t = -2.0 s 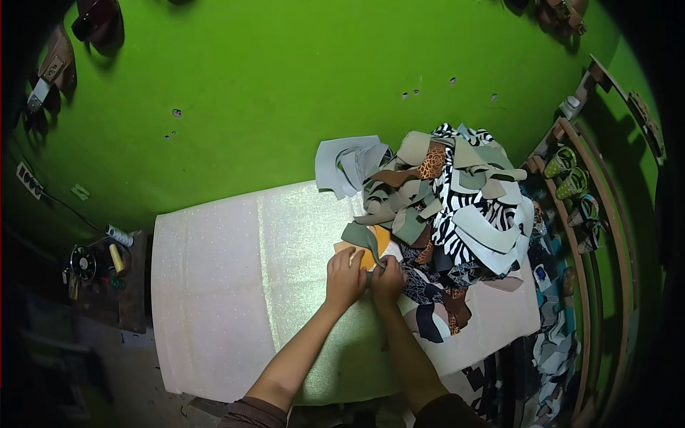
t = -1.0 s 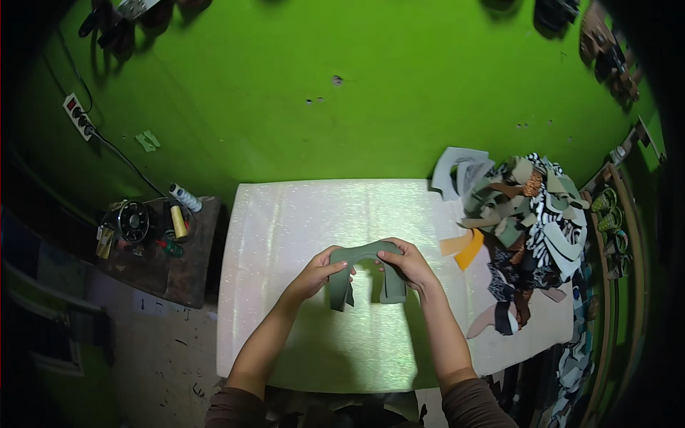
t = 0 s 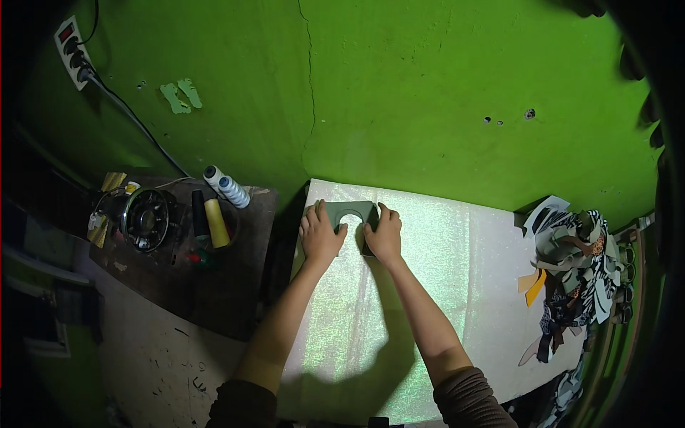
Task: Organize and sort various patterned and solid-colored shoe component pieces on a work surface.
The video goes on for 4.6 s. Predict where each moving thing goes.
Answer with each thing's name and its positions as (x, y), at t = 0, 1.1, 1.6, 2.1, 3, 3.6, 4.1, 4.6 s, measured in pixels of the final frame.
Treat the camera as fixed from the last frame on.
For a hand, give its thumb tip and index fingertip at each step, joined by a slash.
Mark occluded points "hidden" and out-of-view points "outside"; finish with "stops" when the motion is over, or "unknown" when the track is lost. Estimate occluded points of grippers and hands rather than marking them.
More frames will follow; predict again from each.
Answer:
olive green U-shaped shoe piece: (349, 211) (349, 208) (350, 211) (350, 211) (353, 214) (353, 208) (364, 215) (364, 215)
left hand: (341, 226)/(320, 200) (325, 211)/(321, 207) (326, 213)/(318, 209) (329, 212)/(324, 206) (330, 213)/(325, 208) (338, 231)/(326, 208) (415, 319)/(414, 301) (531, 314)/(531, 301)
right hand: (369, 224)/(383, 203) (371, 226)/(375, 215) (375, 229)/(380, 216) (371, 217)/(379, 207) (376, 216)/(380, 209) (358, 236)/(369, 212) (415, 321)/(419, 302) (535, 317)/(535, 307)

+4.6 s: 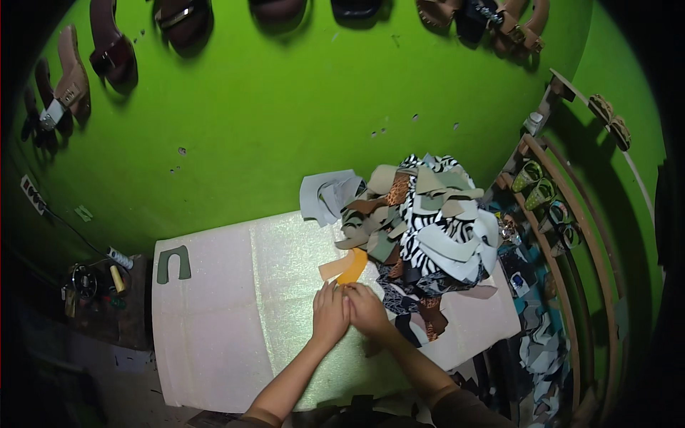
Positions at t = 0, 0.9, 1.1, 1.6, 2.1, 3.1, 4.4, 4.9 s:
heap of mixed patterned shoe pieces: (420, 230) (420, 230) (421, 228) (419, 231) (417, 228) (400, 236) (317, 271) (318, 265)
flat cardboard sheet: hidden hidden hidden hidden hidden (490, 265) (410, 269) (410, 269)
left hand: (343, 298)/(338, 285) (378, 267)/(372, 266) (393, 266)/(384, 268) (418, 271)/(406, 260) (430, 279)/(422, 274) (395, 286)/(386, 285) (326, 371)/(302, 348) (352, 372)/(344, 352)
right hand: (347, 300)/(344, 289) (413, 247)/(412, 231) (458, 260)/(458, 242) (470, 269)/(476, 249) (450, 284)/(459, 263) (412, 299)/(410, 291) (377, 374)/(389, 343) (371, 365)/(377, 331)

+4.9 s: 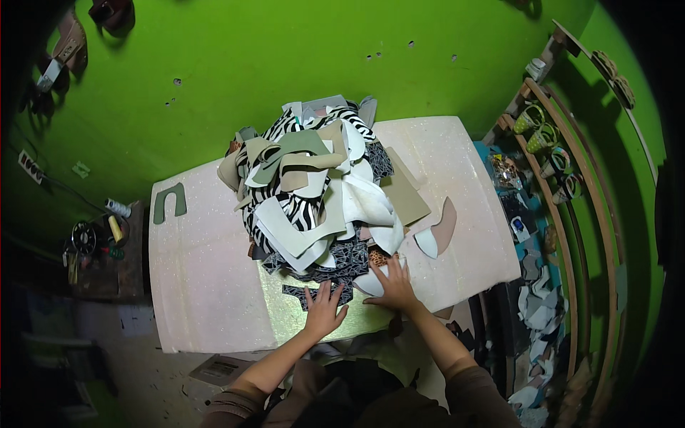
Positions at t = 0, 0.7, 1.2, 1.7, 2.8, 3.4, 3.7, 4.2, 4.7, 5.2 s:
heap of mixed patterned shoe pieces: (312, 193) (312, 193) (312, 193) (312, 193) (312, 193) (312, 193) (311, 192) (323, 193) (338, 198) (372, 209)
flat cardboard sheet: (404, 190) (404, 190) (404, 190) (404, 190) (404, 190) (404, 190) (404, 190) (414, 194) (418, 186) (437, 168)
pink and white curved shoe piece: (439, 231) (439, 231) (439, 231) (439, 231) (439, 231) (447, 211) (329, 140) (364, 142) stops
bunch of leopard-print and dark scraps: (353, 284) (369, 292) (368, 294) (366, 288) (300, 114) stops
left hand: (346, 307)/(338, 284) (394, 308)/(354, 277) (385, 311)/(361, 279) (384, 306)/(356, 277) (336, 199)/(324, 165) (418, 236)/(425, 211) (324, 177)/(316, 151) (232, 131)/(229, 130) (280, 137)/(285, 147) (302, 182)/(304, 192)
right hand: (366, 299)/(373, 262) (371, 288)/(364, 270) (391, 319)/(373, 300) (370, 287)/(360, 272) (400, 182)/(389, 150) (436, 221)/(436, 207) (360, 174)/(356, 148) (366, 253)/(401, 238) (379, 228)/(402, 219) (440, 211)/(439, 204)

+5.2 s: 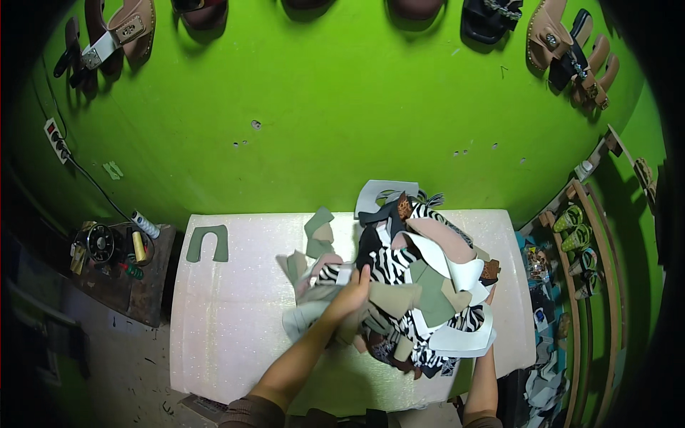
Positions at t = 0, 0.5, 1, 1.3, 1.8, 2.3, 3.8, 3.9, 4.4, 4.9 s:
heap of mixed patterned shoe pieces: (412, 287) (400, 285) (402, 290) (403, 292) (397, 303) (399, 298) (384, 251) stops
flat cardboard sheet: (481, 257) (469, 242) (471, 245) (470, 239) (440, 216) (435, 215) (389, 162) (391, 159) stops
left hand: (366, 263)/(360, 267) (342, 218)/(330, 213) (376, 222)/(365, 215) (367, 245)/(356, 233) (347, 267)/(336, 250) (358, 217)/(353, 203) (308, 214)/(310, 209) (300, 223)/(299, 215) (303, 314)/(301, 296) (322, 317)/(305, 303)
right hand: (481, 302)/(478, 293) (482, 289)/(475, 281) (493, 275)/(482, 273) (484, 269)/(479, 264) (475, 252)/(473, 250) (472, 251)/(470, 248) (450, 204)/(446, 194) (471, 209)/(466, 192) (334, 375)/(313, 352) (356, 347)/(350, 340)

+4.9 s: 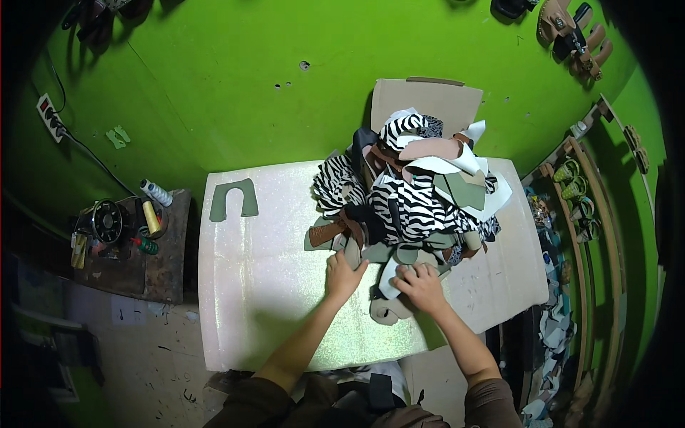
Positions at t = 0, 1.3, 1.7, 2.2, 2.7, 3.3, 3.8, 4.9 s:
stack of olive green U-shaped pieces: hidden (424, 275) (421, 274) (363, 288) (249, 258) (235, 191) stops
left hand: (362, 262)/(342, 251) (412, 286)/(394, 247) (400, 293)/(378, 260) (327, 291)/(344, 286) (240, 262)/(249, 263) (224, 201)/(221, 198) (241, 199)/(224, 183) (238, 212)/(226, 195)
right hand: (402, 286)/(396, 278) (427, 255)/(426, 244) (415, 246)/(410, 237) (383, 267)/(373, 266) (277, 261)/(267, 261) (259, 191)/(260, 187) (247, 196)/(251, 176) (251, 206)/(255, 186)

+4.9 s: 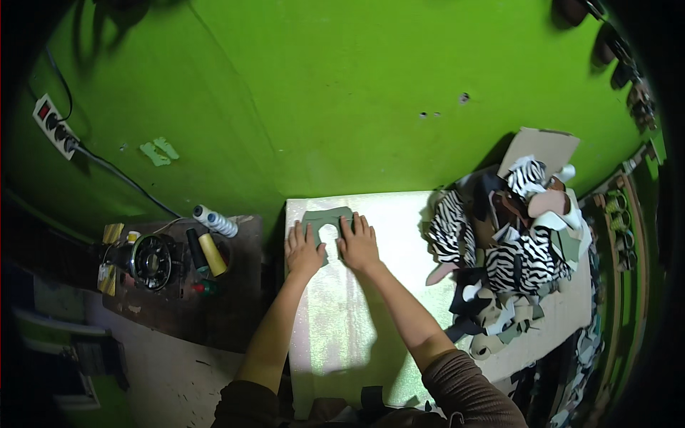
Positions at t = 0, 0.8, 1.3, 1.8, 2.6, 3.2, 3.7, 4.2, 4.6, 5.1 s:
black U-shaped shoe piece: hidden hidden (462, 308) (452, 325) (465, 310) (438, 306) (486, 324) (460, 335) (375, 314) (335, 279)
left hand: (324, 244)/(307, 224) (438, 304)/(436, 291) (461, 325)/(461, 306) (443, 335)/(444, 319) (477, 317)/(474, 315) (439, 319)/(431, 306) (479, 324)/(481, 323) (461, 340)/(451, 326) (348, 313)/(346, 311) (322, 289)/(307, 273)
right hand: (342, 239)/(347, 216) (442, 309)/(441, 298) (469, 332)/(466, 323) (480, 346)/(478, 335) (527, 321)/(525, 312) (514, 327)/(514, 317) (503, 334)/(500, 317) (470, 339)/(464, 333) (397, 311)/(393, 307) (353, 285)/(350, 266)

